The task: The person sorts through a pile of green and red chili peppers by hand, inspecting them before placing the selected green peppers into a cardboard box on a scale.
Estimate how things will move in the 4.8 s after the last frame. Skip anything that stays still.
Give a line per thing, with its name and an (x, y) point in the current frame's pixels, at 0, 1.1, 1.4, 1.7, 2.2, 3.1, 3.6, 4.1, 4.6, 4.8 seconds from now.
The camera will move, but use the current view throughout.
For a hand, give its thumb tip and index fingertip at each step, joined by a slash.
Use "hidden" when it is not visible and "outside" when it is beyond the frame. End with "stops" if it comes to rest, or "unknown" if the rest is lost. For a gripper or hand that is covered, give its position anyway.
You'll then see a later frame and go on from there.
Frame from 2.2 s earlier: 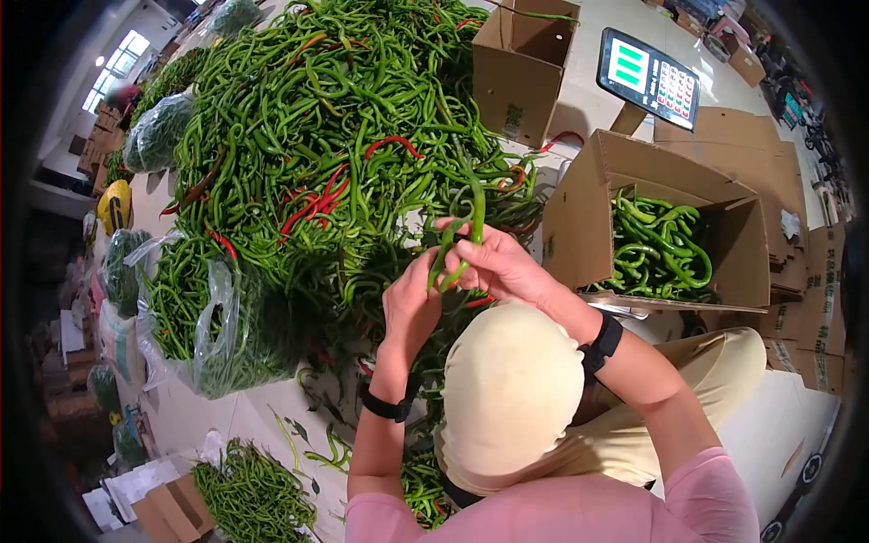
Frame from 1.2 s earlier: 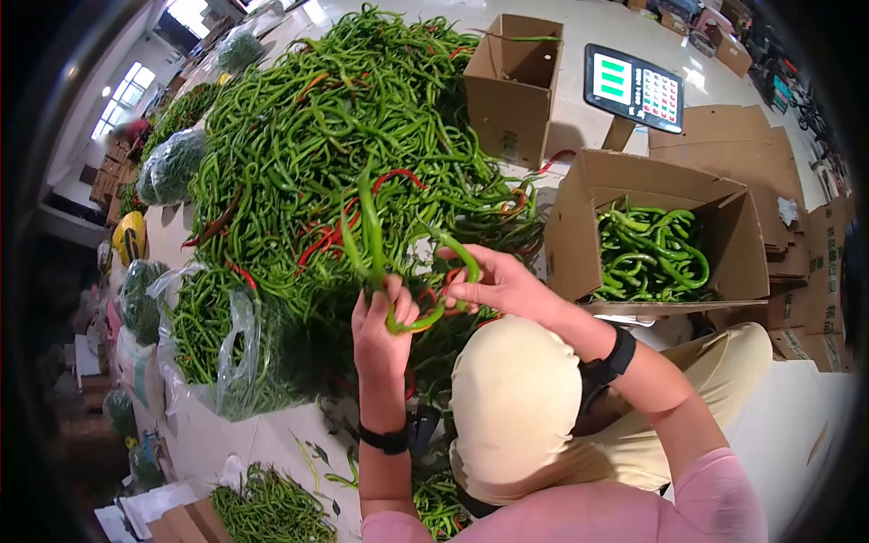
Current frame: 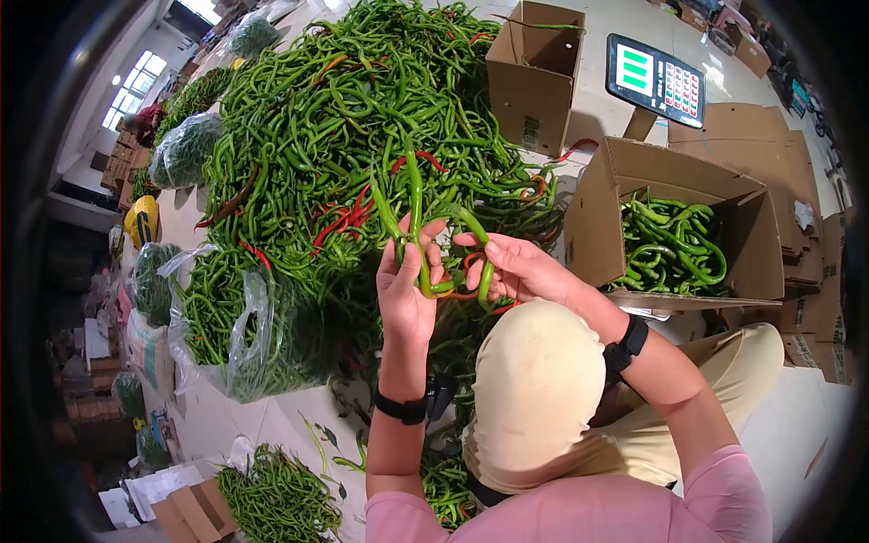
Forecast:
bunch of green chili peppers: (407, 228) (469, 246) (476, 257) (486, 256) (623, 170) (542, 161) (422, 277) (360, 358) hidden hidden
bent green chili pepper: (485, 251) (504, 251) (509, 244) (515, 241) hidden hidden hidden hidden hidden hidden
left hand: (411, 244)/(413, 214) (470, 291)/(481, 262) (471, 294)/(481, 269) (476, 299)/(481, 258) (374, 299)/(375, 264) (561, 243)/(523, 164) (417, 245)/(432, 239) (373, 363)/(381, 359) (443, 396)/(440, 384) (456, 349)/(451, 337)
right hand: (490, 245)/(461, 245) (488, 236)/(480, 234) (487, 248)/(478, 246) (483, 252)/(473, 247) (690, 134)/(662, 115) (517, 204)/(502, 185) (447, 264)/(428, 229) (493, 273)/(459, 233) (540, 284)/(522, 256) (565, 265)/(550, 244)

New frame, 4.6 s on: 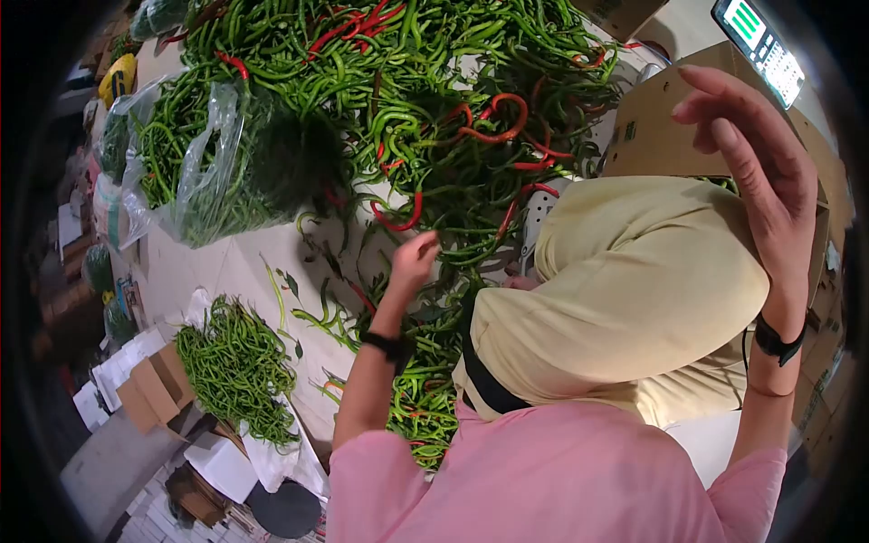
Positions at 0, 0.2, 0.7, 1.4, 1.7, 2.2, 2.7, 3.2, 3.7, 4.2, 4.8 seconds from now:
slim light green chili pepper: hidden hidden (402, 157) (377, 201) (369, 239) hidden hidden hidden hidden hidden hidden
long dark green chili pepper: hidden hidden hidden hidden hidden hidden (412, 172) (385, 157) (404, 69) (483, 22) (454, 67)
pair of short green chili peppers: hidden hidden hidden hidden hidden hidden hidden (420, 127) (447, 57) (453, 58) (410, 93)
left hand: (435, 250)/(435, 235) (461, 197)/(459, 181) (371, 152)/(371, 144) (327, 169)/(332, 140) (361, 210)/(389, 207) (442, 214)/(434, 201) (423, 181)/(424, 175) (395, 167)/(397, 148) (464, 98)/(460, 64) (455, 69)/(481, 54) (476, 103)/(451, 73)
right hand: (718, 125)/(687, 79) (734, 123)/(708, 90) (732, 116)/(702, 85) (755, 138)/(727, 104) (757, 147)/(731, 110) (750, 140)/(724, 105) (744, 129)/(715, 97) (748, 131)/(721, 99) (608, 122)/(573, 78) (573, 23)/(558, 12) outside/(589, 14)

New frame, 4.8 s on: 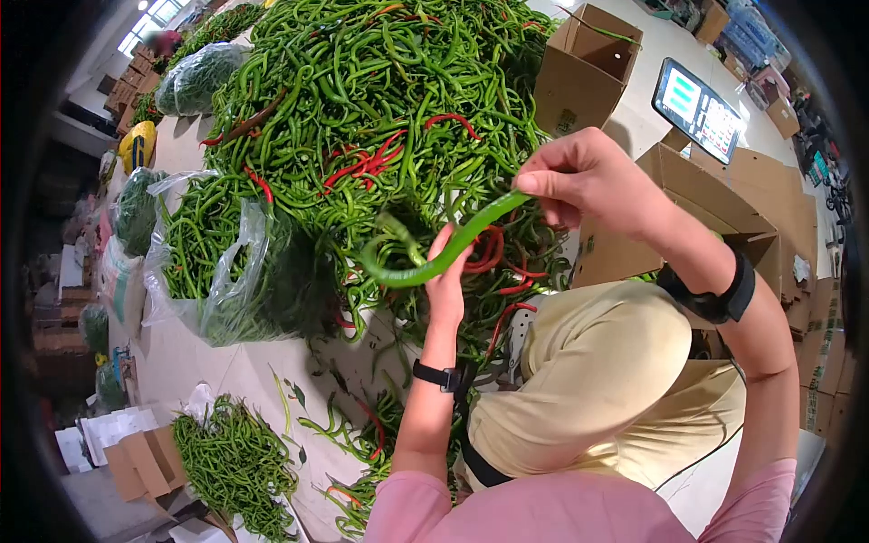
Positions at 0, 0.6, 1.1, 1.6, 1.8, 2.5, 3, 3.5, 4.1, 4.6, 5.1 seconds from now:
long dark green chili pepper: (451, 250) (743, 224) hidden hidden hidden hidden hidden hidden hidden hidden hidden
pair of short green chili peppers: (414, 242) (421, 255) (429, 292) hidden hidden hidden hidden hidden hidden hidden hidden
hooked green chili pepper: hidden hidden hidden hidden hidden (418, 300) (451, 231) (707, 216) hidden hidden hidden
wavy red chili pepper: hidden hidden (458, 251) (458, 251) (458, 251) (458, 251) (458, 251) (458, 251) (449, 240) (425, 228) (463, 220)
left hand: (464, 249)/(444, 224) (416, 250)/(437, 231) (425, 282)/(441, 263) (399, 342)/(397, 328) (410, 291)/(400, 283) (417, 304)/(424, 301) (449, 291)/(464, 279) (560, 253)/(575, 234) (436, 251)/(433, 241) (434, 237)/(443, 231) (453, 225)/(462, 222)
right hand: (524, 180)/(532, 196) (807, 270)/(799, 259) (769, 265)/(766, 238) (754, 290)/(746, 268) (754, 298)/(745, 279) (733, 289)/(721, 272) (733, 292)/(719, 275) (716, 225)/(699, 191) (769, 281)/(769, 249) (759, 295)/(754, 270) (756, 303)/(750, 283)

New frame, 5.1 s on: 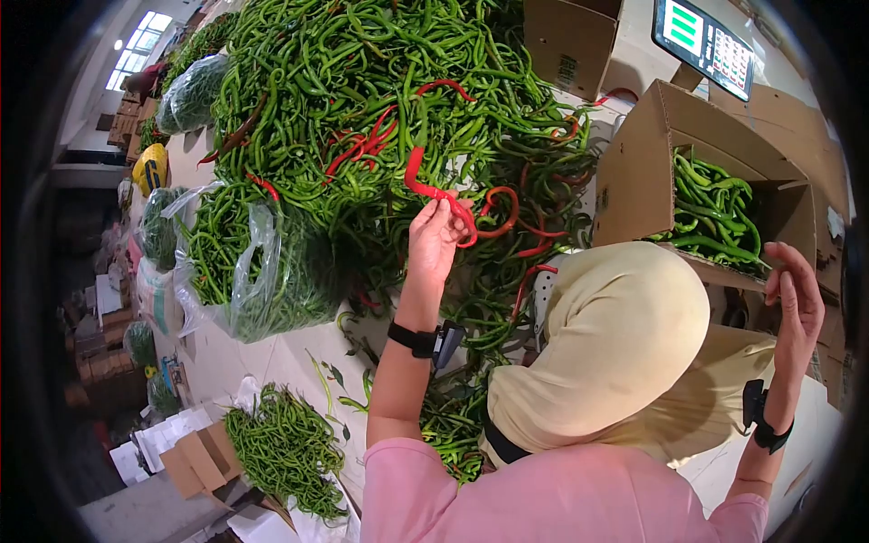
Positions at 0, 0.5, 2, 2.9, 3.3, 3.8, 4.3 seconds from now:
wavy red chili pepper: (441, 197) (455, 421) stops
curled orange-red chili pepper: (504, 217) (504, 217) (504, 217) (495, 213) (438, 175) (430, 384) (426, 392)
left hand: (443, 199)/(453, 194) (420, 394)/(422, 393) (428, 195)/(431, 183) (474, 242)/(476, 231) (437, 219)/(445, 211) (403, 396)/(408, 392) (446, 218)/(435, 209)
right hand: (786, 273)/(779, 247) (788, 273)/(781, 248) (731, 246)/(711, 219) (785, 263)/(787, 226) (759, 262)/(755, 226) (769, 270)/(764, 235) (777, 278)/(772, 242)

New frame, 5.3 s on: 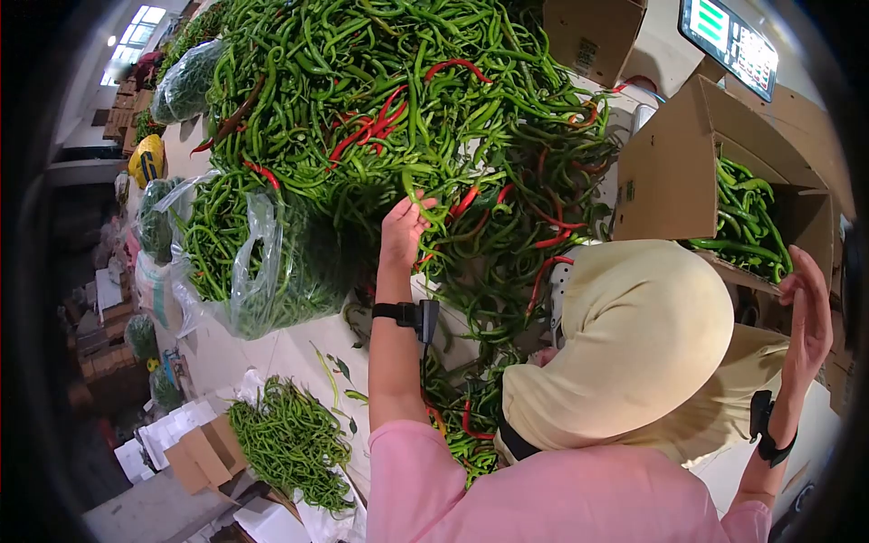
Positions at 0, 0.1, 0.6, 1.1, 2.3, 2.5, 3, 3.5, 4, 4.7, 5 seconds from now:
small light green chili pepper: (414, 197) (421, 198) (468, 371) hidden hidden hidden hidden hidden hidden hidden hidden
thick curved green chili pepper: hidden hidden hidden hidden (620, 212) (655, 182) hidden hidden hidden hidden hidden
thin green chili pepper: hidden hidden hidden hidden (572, 293) (496, 220) (444, 275) hidden hidden hidden hidden
slender green chili pepper: hidden hidden hidden hidden hidden hidden hidden hidden hidden (459, 247) (432, 230)
left hand: (415, 205)/(421, 193) (423, 206)/(429, 195) (448, 370)/(455, 369) (426, 225)/(418, 227) (612, 282)/(623, 265) (550, 246)/(558, 229) (462, 304)/(465, 299) (468, 302)/(472, 292) (502, 238)/(499, 224) (455, 252)/(460, 241) (450, 245)/(449, 235)
right hand: (805, 289)/(799, 257) (806, 289)/(800, 258) (793, 284)/(784, 253) (794, 291)/(786, 260) (729, 214)/(712, 175) (754, 217)/(750, 178) (832, 245)/(833, 208) (812, 254)/(807, 215) (715, 353)/(719, 346) (737, 350)/(725, 348) (743, 352)/(727, 345)

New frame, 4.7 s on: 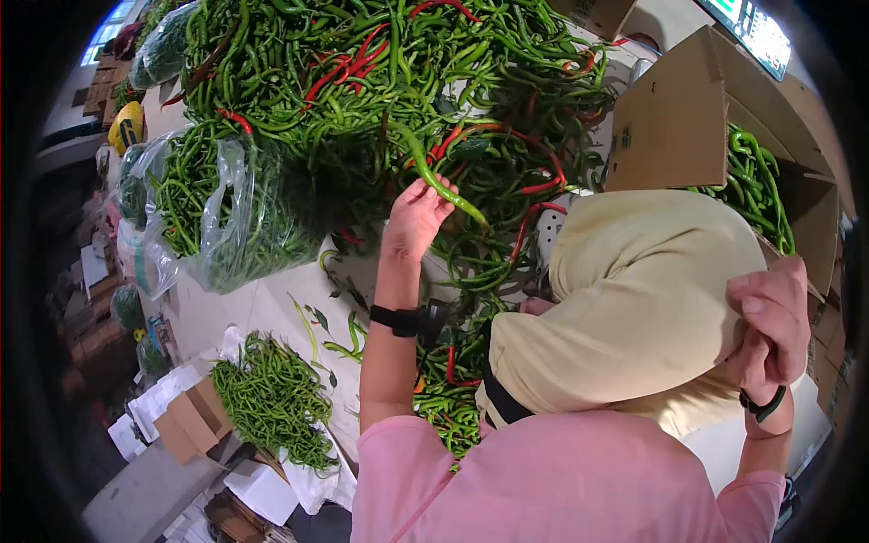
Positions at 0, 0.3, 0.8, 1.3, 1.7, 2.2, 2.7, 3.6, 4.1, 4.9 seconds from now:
slender green chili pepper: (437, 183) (407, 164) (412, 320) hidden hidden hidden hidden hidden hidden hidden
long straight green chili pepper: hidden hidden hidden hidden hidden (341, 226) (435, 83) hidden (806, 146) (791, 228)
bunch of curved green chili peppers: hidden hidden hidden hidden (456, 240) (375, 200) (495, 32) hidden (824, 235) (824, 235)
left hand: (433, 188)/(438, 177) (427, 180)/(426, 169) (409, 333)/(407, 332) (461, 262)/(460, 237) (433, 255)/(432, 237) (336, 234)/(339, 221) (422, 96)/(441, 78) unknown
right hand: (753, 312)/(745, 305) (759, 316)/(747, 302) (764, 313)/(754, 301) (762, 315)/(748, 295) (753, 319)/(746, 297) (757, 313)/(744, 302) (719, 179)/(682, 73) unknown

